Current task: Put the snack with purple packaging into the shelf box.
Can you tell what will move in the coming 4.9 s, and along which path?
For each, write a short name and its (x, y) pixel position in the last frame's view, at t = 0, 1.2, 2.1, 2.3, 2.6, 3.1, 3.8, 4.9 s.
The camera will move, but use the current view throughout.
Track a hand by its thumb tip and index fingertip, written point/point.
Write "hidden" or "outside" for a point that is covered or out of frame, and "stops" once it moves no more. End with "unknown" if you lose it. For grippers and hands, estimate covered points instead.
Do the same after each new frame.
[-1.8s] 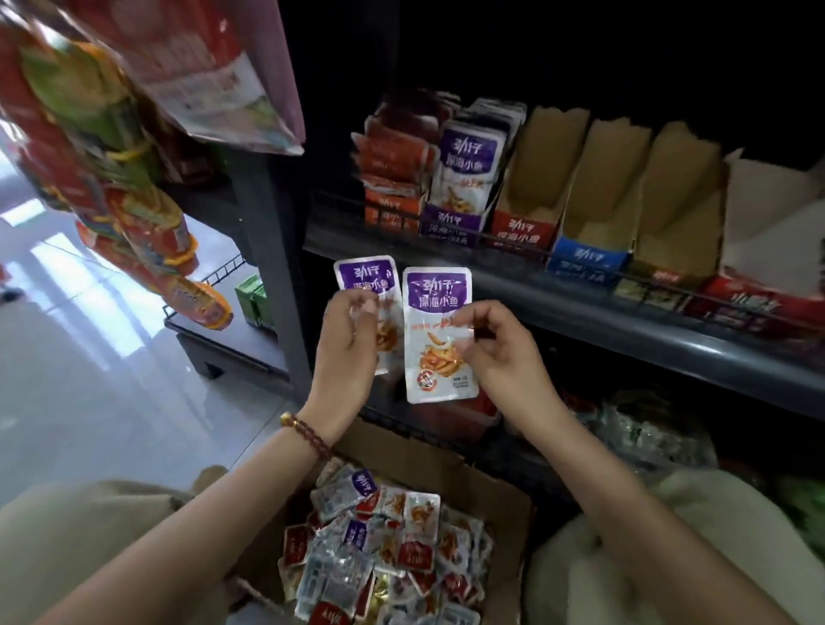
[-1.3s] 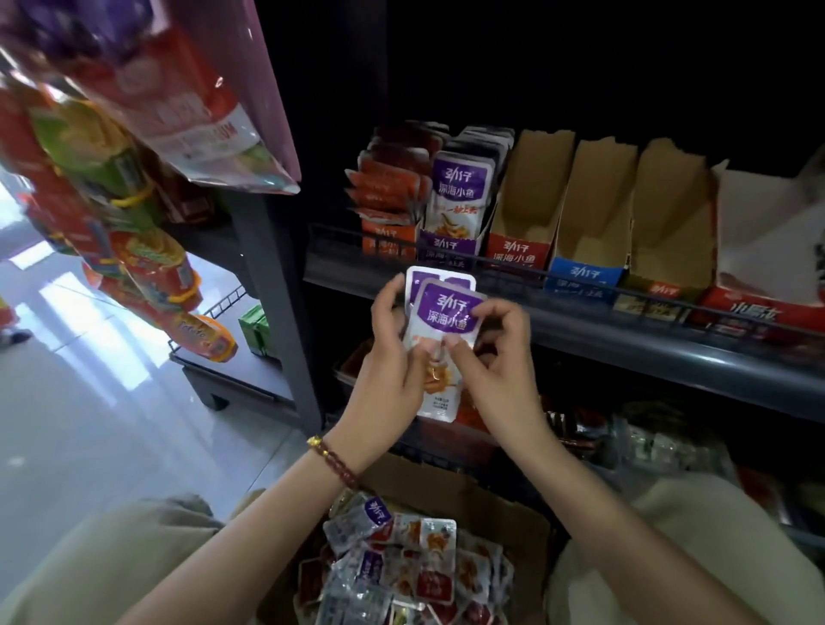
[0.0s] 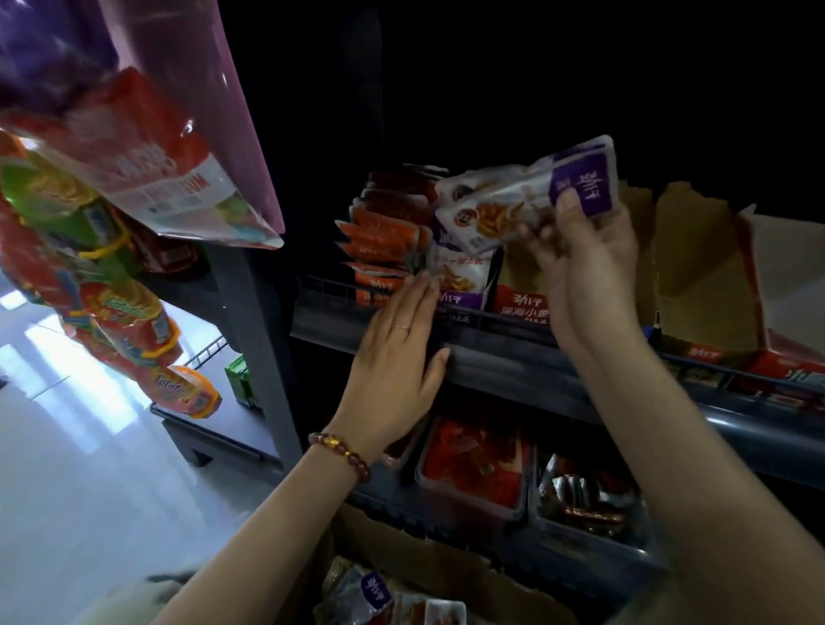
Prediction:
purple and white snack packets: (528, 197) (461, 252) (450, 246) (453, 245) (452, 245) (462, 245) (455, 240) hidden
left hand: (447, 342)/(433, 278) (429, 357)/(430, 286) (429, 356)/(432, 281) (431, 359)/(433, 283) (430, 356)/(435, 281) (410, 358)/(441, 282) (423, 352)/(438, 284) outside
right hand: (562, 204)/(570, 182) (457, 253)/(486, 199) (449, 261)/(462, 204) (439, 245)/(463, 202) (461, 243)/(458, 201) (478, 242)/(473, 205) (448, 275)/(461, 189) outside

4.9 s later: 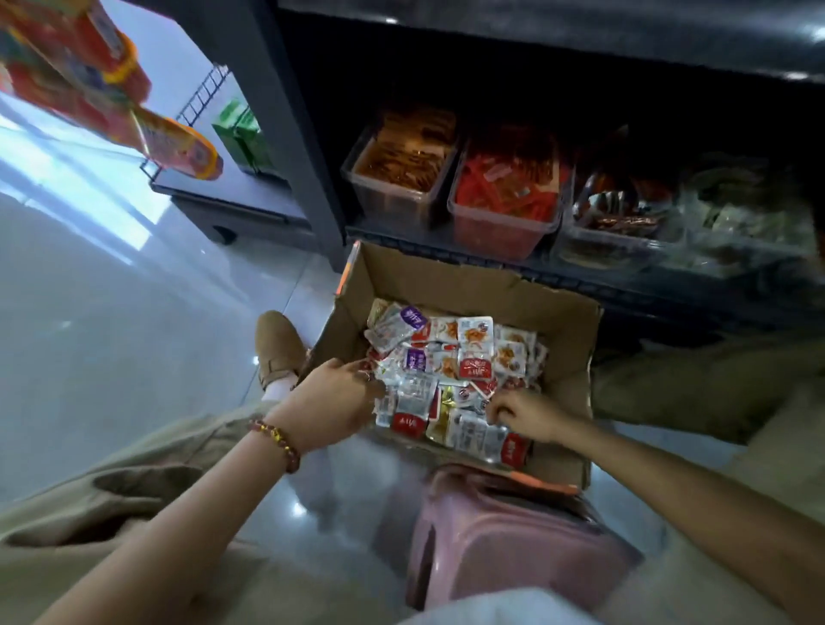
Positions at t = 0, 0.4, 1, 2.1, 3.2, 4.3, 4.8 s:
purple and white snack packets: (414, 361) (414, 361) (413, 346) (326, 340) (369, 326) (442, 279) (523, 250)
left hand: (354, 423)/(356, 416) (345, 406)/(346, 397) (359, 389)/(368, 375) (317, 367)/(341, 330) (356, 346)/(371, 316) (445, 309)/(449, 300) (484, 221)/(509, 239)
right hand: (503, 413)/(490, 423) (445, 396)/(445, 400) (427, 353)/(437, 347) (404, 354)/(386, 326) (467, 385)/(467, 394) (542, 278)/(539, 300) (538, 245)/(571, 277)

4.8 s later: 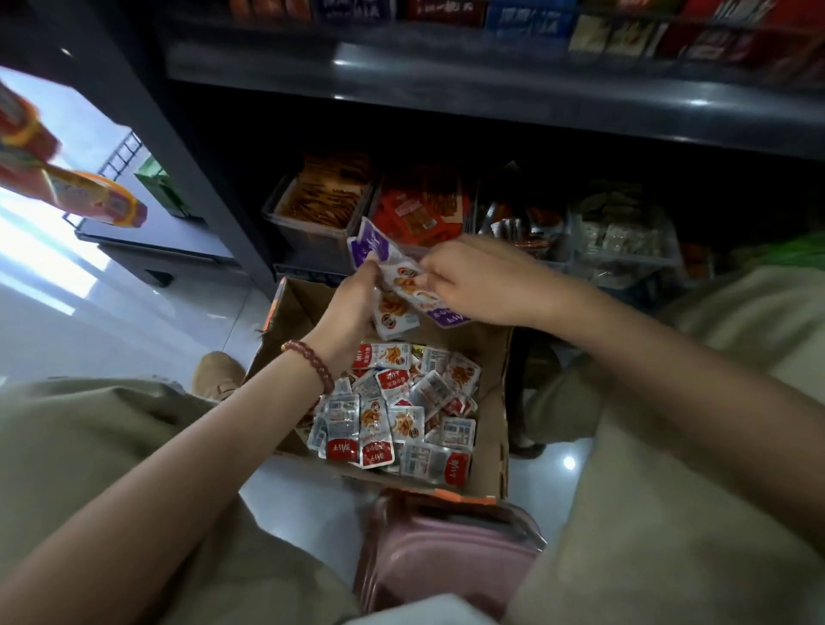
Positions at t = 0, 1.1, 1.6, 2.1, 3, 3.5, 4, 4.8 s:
purple and white snack packets: (393, 280) (409, 278) (418, 274) (439, 293) (429, 271) (425, 232) (391, 25) outside
left hand: (375, 253)/(404, 266) (400, 265)/(400, 251) (430, 282)/(387, 200) (424, 266)/(447, 265) (457, 285)/(436, 219) (447, 262)/(422, 182) (409, 48)/outside outside
right hand: (413, 273)/(442, 299) (446, 243)/(439, 256) (489, 171)/(482, 185) (425, 268)/(415, 253) (425, 271)/(425, 190) (418, 243)/(429, 149) (372, 48)/outside outside

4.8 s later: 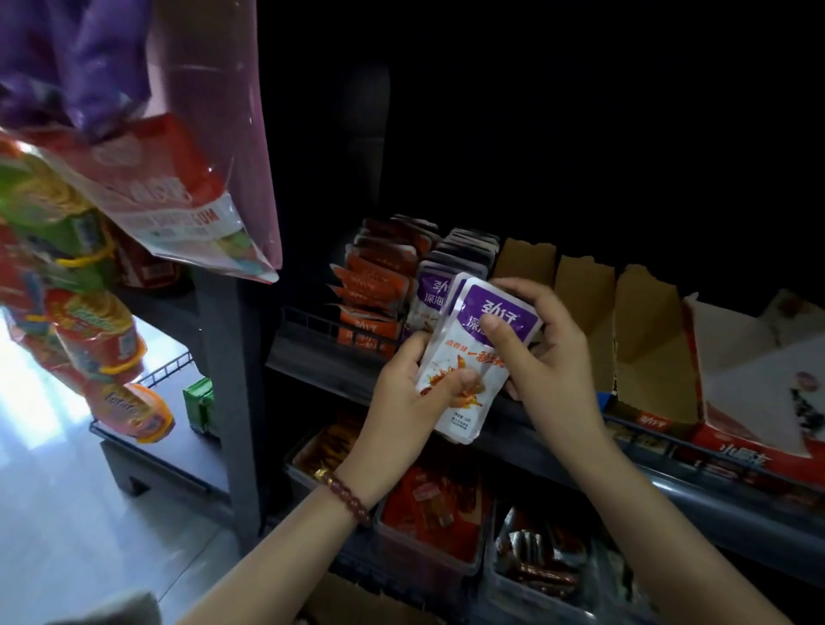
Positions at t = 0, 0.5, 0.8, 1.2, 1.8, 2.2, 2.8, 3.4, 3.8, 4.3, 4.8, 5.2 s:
purple and white snack packets: (473, 357) (471, 357) (465, 345) (497, 288) (471, 312) (440, 304) (435, 313) (434, 303) (446, 316) (440, 314) stops
left hand: (478, 371)/(467, 349) (470, 368)/(462, 336) (466, 355)/(444, 330) (411, 388)/(428, 340) (401, 383)/(421, 335) (403, 391)/(423, 334) (409, 395)/(428, 338) (412, 401)/(427, 339) (419, 395)/(431, 334) (426, 395)/(435, 333) (433, 391)/(439, 334) (430, 392)/(432, 335)
right hand: (484, 317)/(495, 282) (472, 369)/(478, 313) (462, 364)/(478, 302) (495, 306)/(509, 276) (459, 325)/(471, 295) (439, 315)/(455, 263) (452, 317)/(447, 277) (442, 304)/(439, 250) (447, 335)/(503, 279) (445, 323)/(447, 267) (454, 313)/(457, 266) (454, 313)/(445, 263)

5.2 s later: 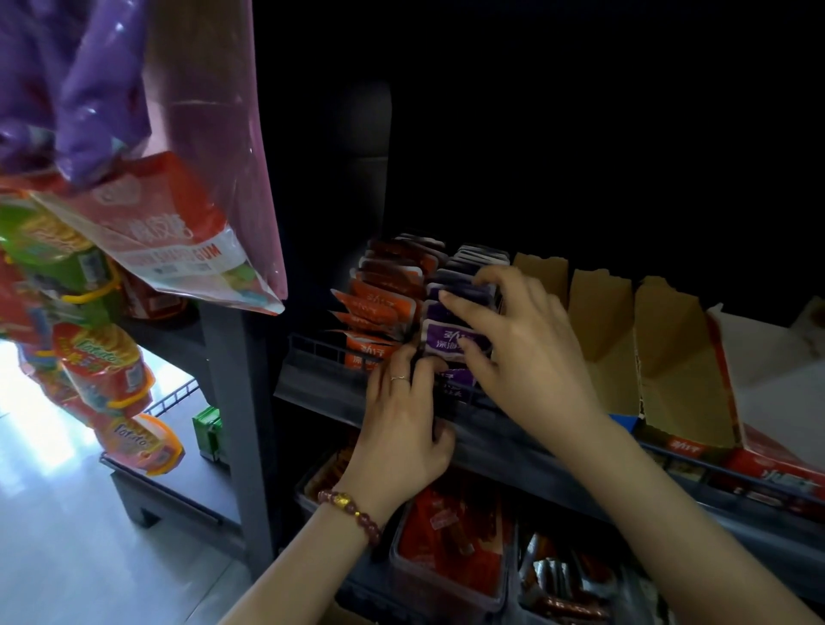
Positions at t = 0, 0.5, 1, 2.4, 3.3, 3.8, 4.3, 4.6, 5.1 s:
left hand: (445, 420)/(445, 360) (449, 423)/(444, 360) (437, 439)/(437, 366) (398, 571)/(421, 541) outside outside outside outside outside
right hand: (467, 338)/(456, 286) (466, 328)/(468, 304) (462, 328)/(452, 289) (500, 450)/(482, 441) outside outside outside outside outside

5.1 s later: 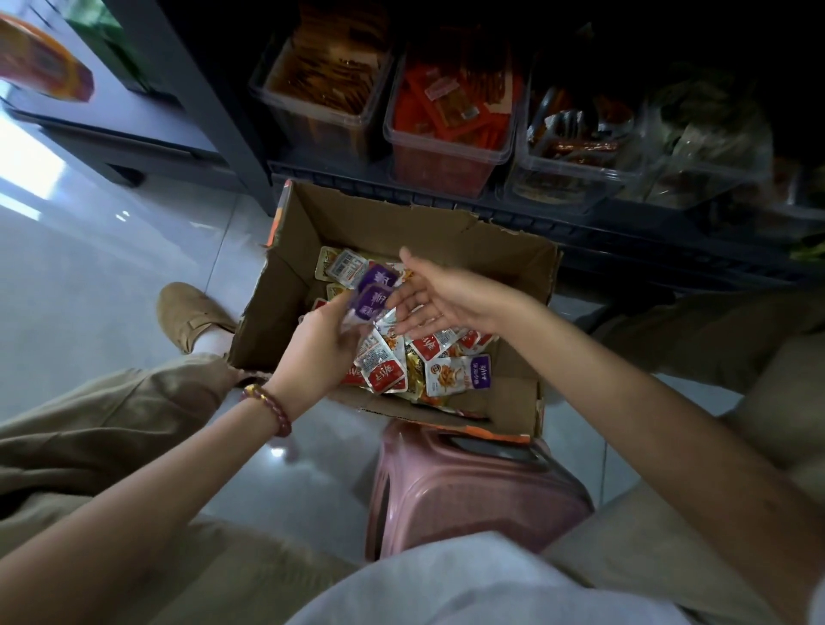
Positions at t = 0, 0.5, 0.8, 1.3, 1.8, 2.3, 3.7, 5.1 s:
purple and white snack packets: (369, 296) (385, 265) (420, 232) (425, 12) hidden hidden hidden hidden
left hand: (362, 323)/(370, 295) (400, 275)/(389, 246) (428, 244)/(419, 197) (438, 24)/outside outside outside outside outside
right hand: (394, 258)/(388, 305) (402, 249)/(403, 217) (430, 214)/(421, 187) outside unknown

